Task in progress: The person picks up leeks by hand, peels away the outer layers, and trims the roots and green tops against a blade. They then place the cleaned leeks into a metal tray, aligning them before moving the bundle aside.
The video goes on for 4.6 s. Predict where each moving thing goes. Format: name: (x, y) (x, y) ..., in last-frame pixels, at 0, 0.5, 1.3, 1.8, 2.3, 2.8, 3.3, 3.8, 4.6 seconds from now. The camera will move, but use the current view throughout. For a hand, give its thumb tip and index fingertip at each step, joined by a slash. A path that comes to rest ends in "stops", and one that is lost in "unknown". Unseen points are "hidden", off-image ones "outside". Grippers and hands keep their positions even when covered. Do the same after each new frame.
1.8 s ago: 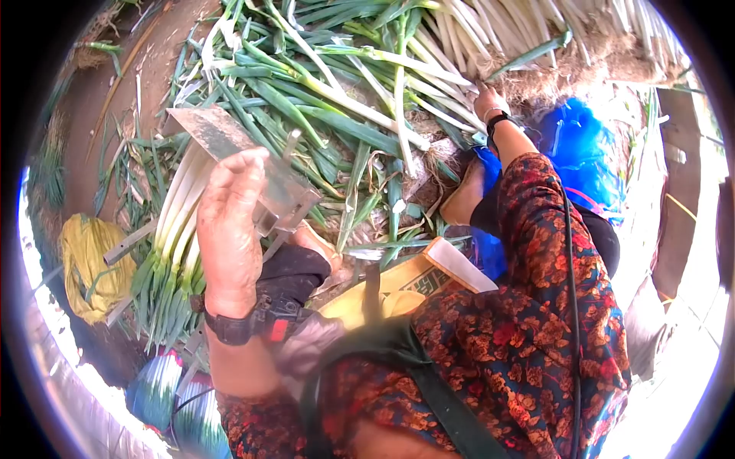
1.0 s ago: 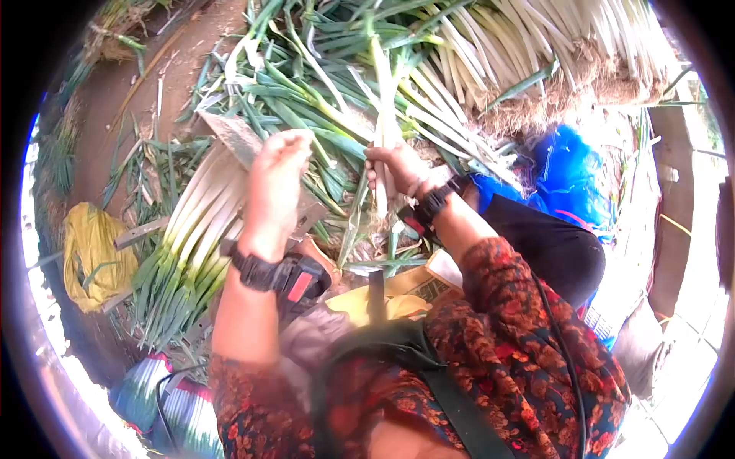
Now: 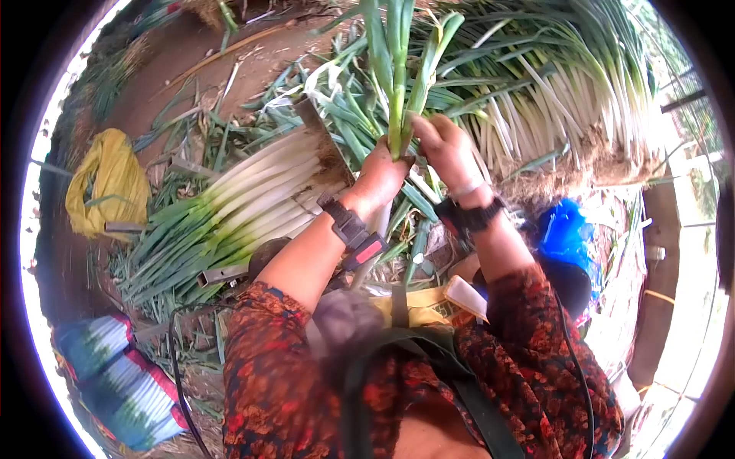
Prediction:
bunch of leeks: (394, 143) (398, 155) (378, 131) (362, 130) (355, 126) (351, 154) (414, 190) (394, 140) (297, 155)
pair of leeks with roots: hidden hidden (464, 146) (469, 138) (425, 160) (425, 158) (429, 195) (405, 138) (321, 142)
left hand: (412, 159)/(403, 142) (422, 169)/(420, 158) (420, 139)/(416, 134) (400, 128)/(397, 127) (384, 120)/(383, 118) (360, 133)/(361, 137) (407, 132)/(429, 142) (421, 134)/(413, 129) (250, 119)/(267, 108)
right hand: (415, 119)/(418, 132) (468, 124)/(455, 130) (473, 177)/(473, 178) (487, 163)/(490, 160) (425, 200)/(433, 198) (443, 181)/(433, 186) (436, 262)/(424, 258) (423, 245)/(447, 199) (392, 237)/(396, 198)

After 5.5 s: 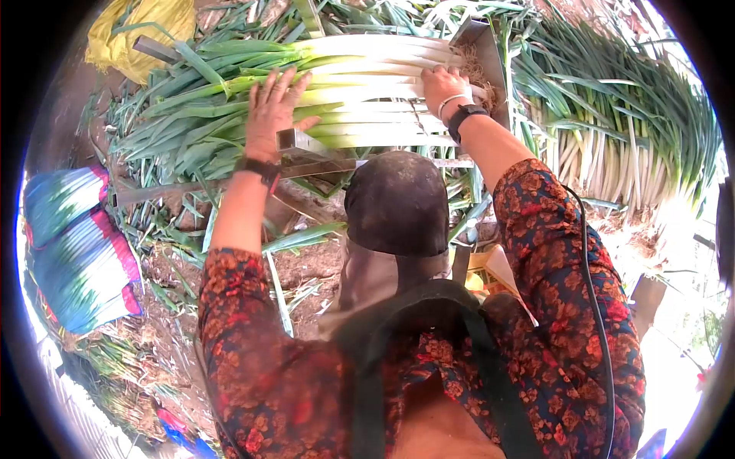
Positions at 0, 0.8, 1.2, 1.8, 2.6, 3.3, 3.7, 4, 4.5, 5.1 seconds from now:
bunch of leeks: (339, 87) (317, 72) (317, 72) hidden hidden hidden hidden hidden hidden hidden
bunch of leeks: hidden hidden hidden hidden hidden (555, 159) (552, 154) (544, 155) (610, 166) (633, 217)
left hand: (310, 108)/(308, 74) (316, 96)/(313, 75) (320, 88)/(313, 69) (184, 114)/(175, 122) (244, 91)/(227, 86) (564, 141)/(564, 142) (577, 130)/(575, 131) (578, 118)/(572, 115) (574, 98)/(569, 97) (618, 225)/(601, 233)
right hand: (432, 87)/(427, 77) (403, 138)/(410, 140) (390, 60)/(410, 39) (392, 63)/(410, 41) (398, 74)/(406, 55) (559, 183)/(559, 182) (538, 177)/(544, 179) (539, 188)/(542, 183) (634, 206)/(632, 202) (641, 309)/(633, 307)

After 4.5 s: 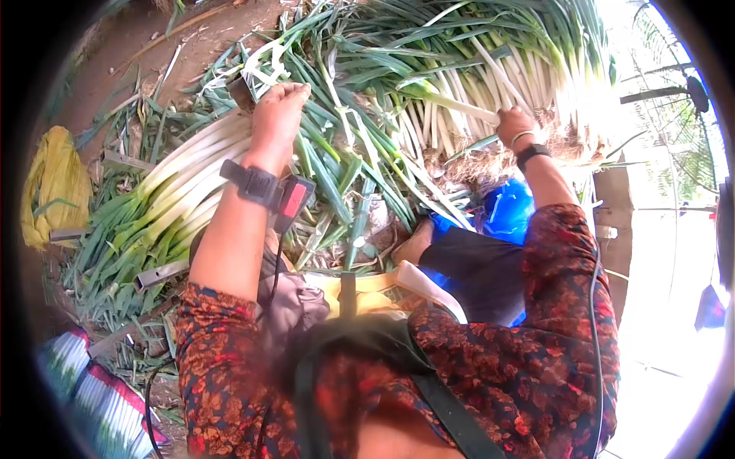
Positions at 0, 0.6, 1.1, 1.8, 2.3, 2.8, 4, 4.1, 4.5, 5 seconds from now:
bunch of leeks: (448, 103) (449, 147) (390, 185) (108, 233) (186, 247) hidden hidden hidden hidden hidden
single long leek: hidden hidden hidden hidden hidden hidden (351, 254) (316, 222) (99, 245) (189, 246)
left hand: (307, 88)/(307, 90) (445, 167)/(445, 187) (326, 58)/(339, 64) (48, 302)/(49, 286) (141, 292)/(134, 301) (163, 278)/(157, 270) (318, 214)/(327, 202) (270, 170)/(282, 161) (73, 260)/(62, 244) (172, 270)/(165, 263)
right hand: (505, 122)/(503, 119) (552, 238)/(545, 239) (478, 340)/(477, 327) (236, 183)/(224, 160) (260, 194)/(265, 193) (262, 219)/(262, 217) (445, 380)/(421, 349) (440, 352)/(423, 320) (232, 199)/(222, 180) (260, 201)/(263, 199)

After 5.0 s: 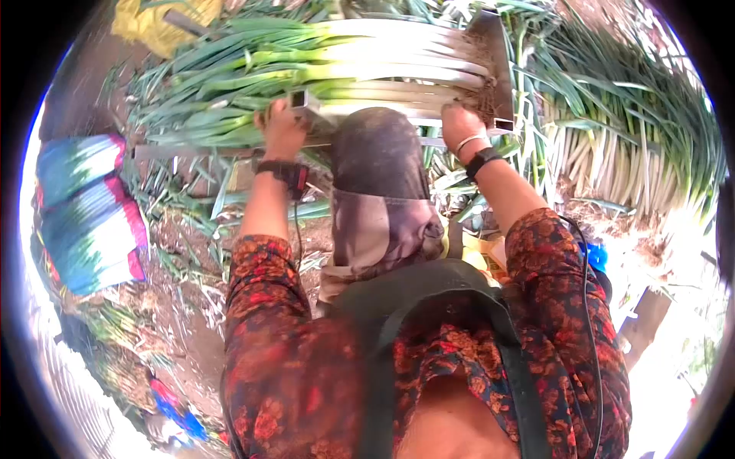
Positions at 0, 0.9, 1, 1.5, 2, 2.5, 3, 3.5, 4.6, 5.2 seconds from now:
pair of leeks: hidden hidden hidden (538, 166) (648, 150) (594, 159) (558, 113) (302, 50) hidden hidden
left hand: (303, 120)/(296, 110) outside outside (574, 104)/(573, 100) (593, 157)/(585, 158) (610, 127)/(604, 137) (564, 44)/(556, 50) (201, 26)/(216, 26) (306, 21)/(305, 13) (556, 105)/(554, 106)
right hand: (449, 120)/(449, 120) (487, 187)/(487, 181) (527, 198)/(525, 196) (548, 218)/(558, 211) (646, 211)/(651, 209) (569, 229)/(569, 216) (548, 255)/(554, 240) (417, 92)/(421, 73) (448, 180)/(446, 167) (515, 116)/(515, 120)

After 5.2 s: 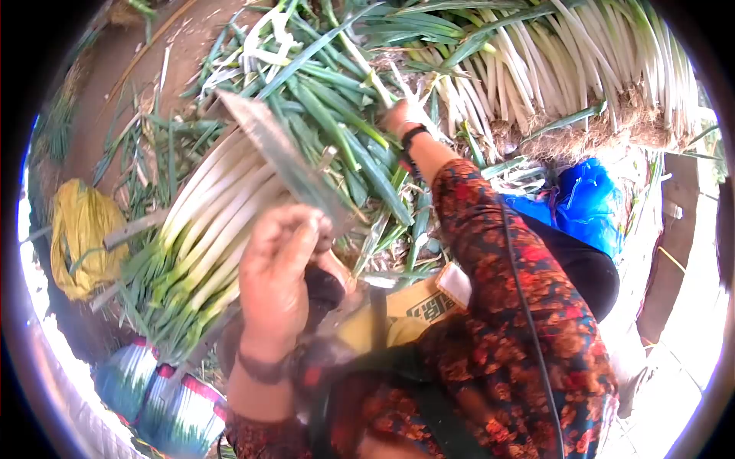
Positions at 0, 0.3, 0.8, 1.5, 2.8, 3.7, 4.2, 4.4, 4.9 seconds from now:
bunch of leeks: (362, 63) (350, 45) (491, 42) (491, 137) (186, 282) (202, 263) (202, 263) hidden hidden
left hand: (306, 225)/(314, 215) (350, 203)/(352, 198) (397, 205)/(398, 204) (406, 163)/(408, 170) (166, 336)/(162, 322) (206, 302)/(180, 288) (203, 285)/(188, 278) (194, 278)/(180, 270) (202, 342)/(201, 345)
right hand: (389, 111)/(394, 111) (369, 85)/(374, 79) (504, 79)/(522, 81) (498, 225)/(489, 216) (238, 242)/(237, 229) (234, 243)/(230, 199) (239, 229)/(226, 187) (232, 224)/(219, 183) unknown

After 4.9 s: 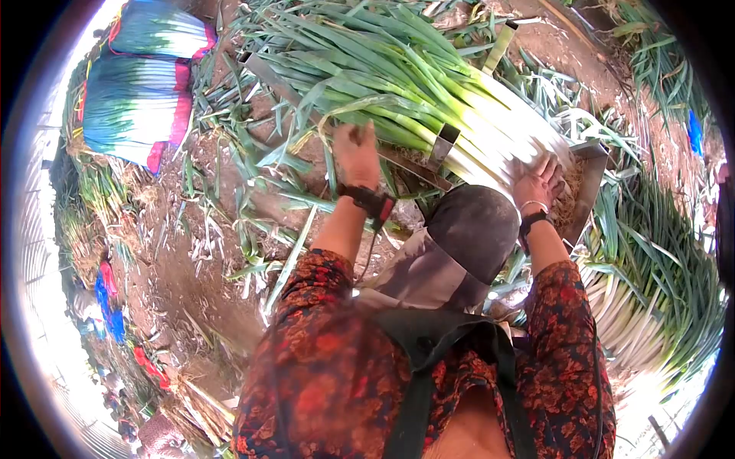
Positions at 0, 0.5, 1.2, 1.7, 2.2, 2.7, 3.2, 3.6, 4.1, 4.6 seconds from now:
loose green leek leaf: (363, 1) (363, 1) (363, 1) (363, 1) (363, 1) (363, 1) (363, 1) outside hidden hidden
left hand: (374, 126)/(363, 123) (394, 170)/(387, 166) (362, 62)/(339, 55) (349, 26)/(344, 24) (350, 42)/(351, 37) (378, 51)/(380, 45) (377, 30)/(372, 29) (378, 19)/(374, 7) (340, 50)/(331, 46) (653, 193)/(656, 161)

